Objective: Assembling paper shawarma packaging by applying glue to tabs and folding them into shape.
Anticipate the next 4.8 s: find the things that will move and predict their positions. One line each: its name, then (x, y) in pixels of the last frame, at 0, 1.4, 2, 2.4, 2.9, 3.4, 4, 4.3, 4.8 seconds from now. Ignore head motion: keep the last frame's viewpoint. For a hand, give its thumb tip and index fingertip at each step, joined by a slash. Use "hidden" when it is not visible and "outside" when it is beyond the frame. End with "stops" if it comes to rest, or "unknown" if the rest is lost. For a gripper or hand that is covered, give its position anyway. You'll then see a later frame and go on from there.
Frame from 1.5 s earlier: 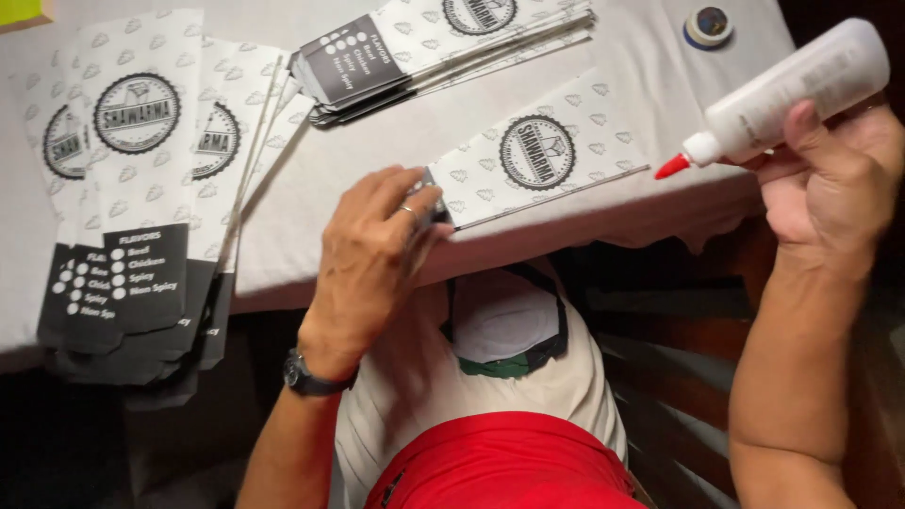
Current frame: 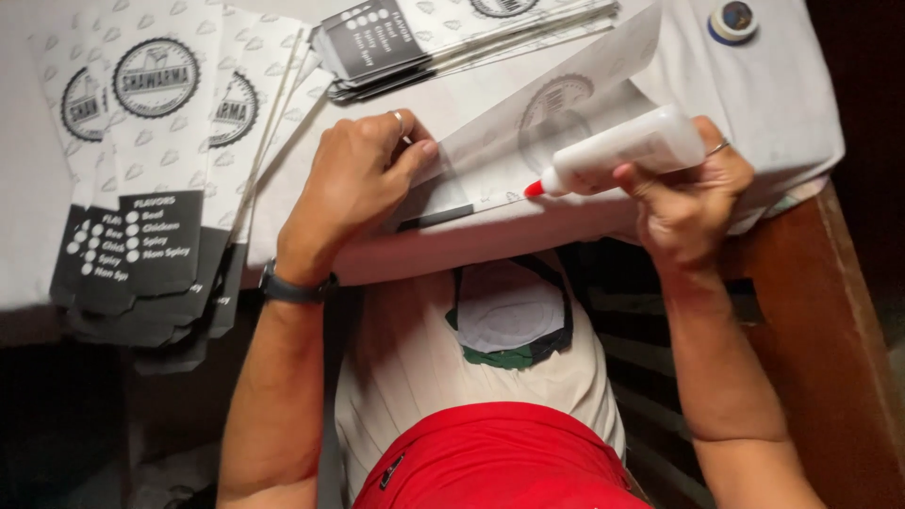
white glue bottle with red nozzle: (618, 153) (726, 101) stops
shawarma paper sleeve: (520, 139) (515, 150) stops
left hand: (428, 147)/(422, 159) (412, 207)/(418, 205) (404, 210)/(417, 206) (407, 209)/(419, 206) (406, 211)/(437, 202) (411, 222)/(444, 207) (519, 173)/(502, 107) (443, 203)/(365, 157) (447, 205)/(361, 161)
right hand: (615, 165)/(652, 158) (621, 177)/(618, 170) (623, 166)/(624, 166) (624, 164)/(625, 166) (625, 166)/(625, 166) (522, 183)/(507, 134) (533, 195)/(504, 114) (530, 197)/(521, 97) (506, 293)/(512, 155)

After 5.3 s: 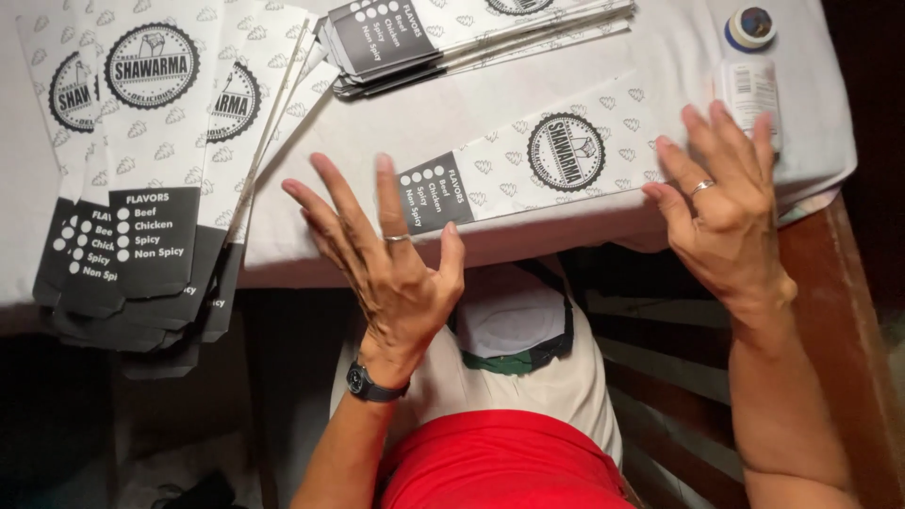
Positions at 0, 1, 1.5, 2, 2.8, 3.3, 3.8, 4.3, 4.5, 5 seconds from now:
white glue bottle with red nozzle: (751, 99) (751, 99) (751, 99) (751, 99) (751, 99) (753, 105) (775, 119) (834, 119) (755, 133) (796, 131)
shawarma paper sleeve: (530, 160) (533, 160) (533, 160) (533, 161) (296, 118) (173, 154) stops
shawarma paper sleeve: (472, 10) (472, 10) (472, 10) (472, 10) (525, 8) (544, 164) (544, 151) (553, 148) (549, 143) (545, 137)
left hand: (448, 222)/(393, 166) (480, 210)/(478, 210) (489, 214)/(471, 218) (505, 206)/(415, 135) (251, 225)/(206, 161) (269, 203)/(276, 169) (512, 203)/(506, 187) (491, 177)/(491, 179) (478, 153)/(471, 158) (480, 135)/(467, 140)
right hand: (645, 185)/(655, 148) (637, 173)/(634, 183) (559, 196)/(574, 94) (562, 202)/(601, 87) (551, 39)/(525, 29) (725, 121)/(738, 90) (753, 123)/(784, 106) (809, 133)/(844, 127) (725, 145)/(795, 127) (762, 137)/(836, 135)

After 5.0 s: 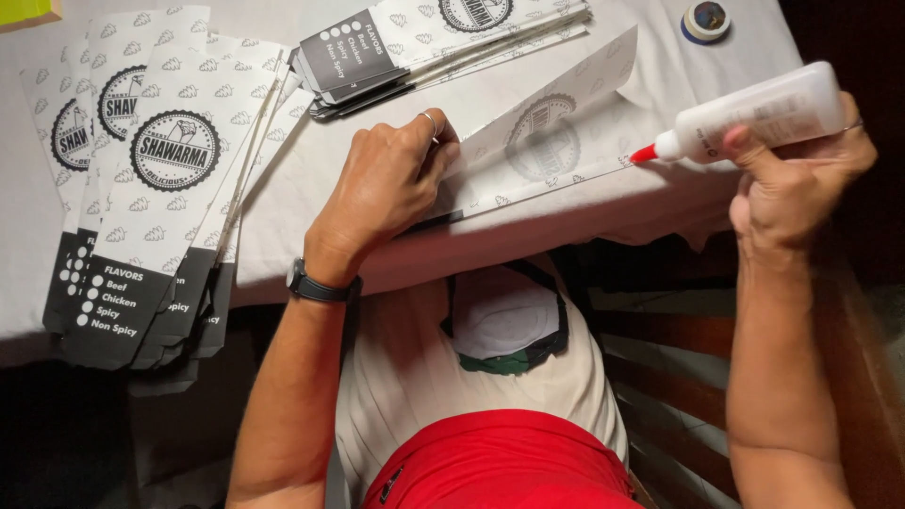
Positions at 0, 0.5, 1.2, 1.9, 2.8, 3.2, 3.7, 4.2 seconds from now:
white glue bottle with red nozzle: (749, 117) (504, 188) (698, 101) stops
shawarma paper sleeve: (516, 141) (516, 126) (510, 152) (510, 153) (510, 153) (509, 154) (507, 162) (517, 158)
left hand: (448, 145)/(437, 151) (445, 135)/(443, 144) (490, 217)/(446, 199) (410, 213)/(419, 214) (395, 217)/(413, 218) (399, 225)/(441, 202) (427, 230)/(459, 202) (511, 168)/(491, 113)
right hand: (720, 126)/(792, 117) (493, 208)/(524, 177) (711, 84)/(733, 44) (609, 171)/(607, 169) (607, 166)/(610, 168) (609, 165)/(608, 168) (531, 194)/(513, 119) (535, 190)/(510, 111)

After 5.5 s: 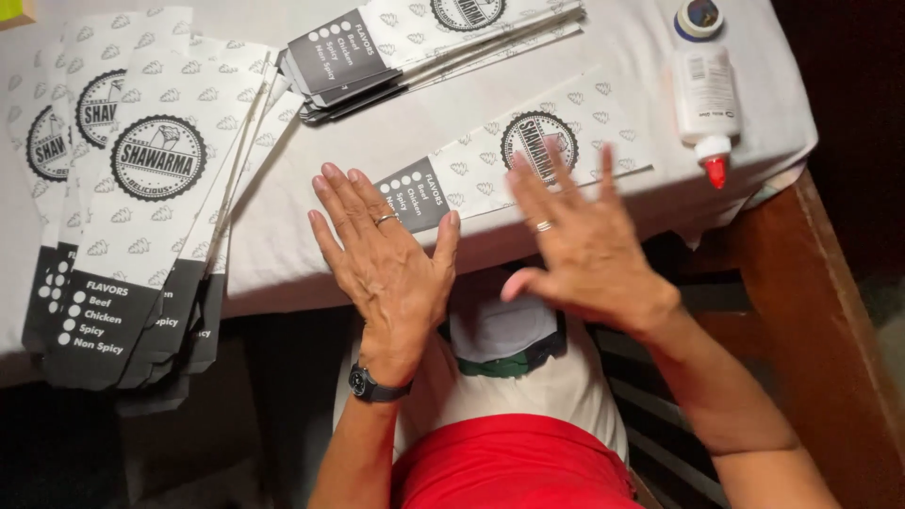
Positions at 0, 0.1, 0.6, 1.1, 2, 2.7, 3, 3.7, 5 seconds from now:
white glue bottle with red nozzle: (706, 102) (706, 102) (706, 102) (706, 102) (702, 82) (700, 95) (678, 99) (543, 148) (707, 88)
shawarma paper sleeve: (506, 160) (507, 158) (501, 156) (403, 176) (121, 194) stops
shawarma paper sleeve: (430, 18) (430, 18) (430, 18) (430, 18) (480, 119) (489, 121) (486, 120) (482, 121) (478, 122)
left hand: (450, 208)/(349, 168) (446, 209)/(347, 167) (392, 228)/(402, 162) (333, 220)/(304, 192) (421, 193)/(414, 169) (394, 158)/(384, 164) (391, 157)/(380, 164) (389, 150)/(386, 163) (417, 202)/(411, 191)
right hand: (504, 293)/(512, 165) (554, 257)/(573, 147) (626, 165)/(633, 146) (562, 38)/(552, 22) (671, 94)/(690, 61) (687, 108)/(748, 94) (671, 110)/(723, 102) (546, 164)/(585, 139) (707, 71)/(750, 23)

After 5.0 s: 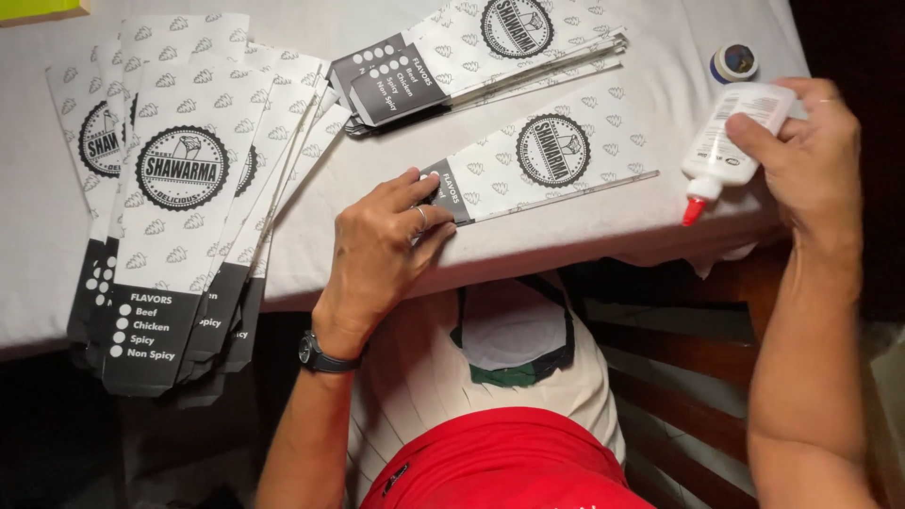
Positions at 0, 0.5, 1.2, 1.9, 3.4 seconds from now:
white glue bottle with red nozzle: (735, 139) (717, 133) stops
left hand: (451, 226)/(447, 217) (432, 223)/(427, 210) (417, 228)/(421, 220) (411, 226)/(416, 225) (459, 230)/(442, 224)
right hand: (736, 120)/(781, 81) (607, 188)/(598, 180) (613, 186)/(615, 185) (619, 183)/(616, 184) (556, 206)/(554, 107)

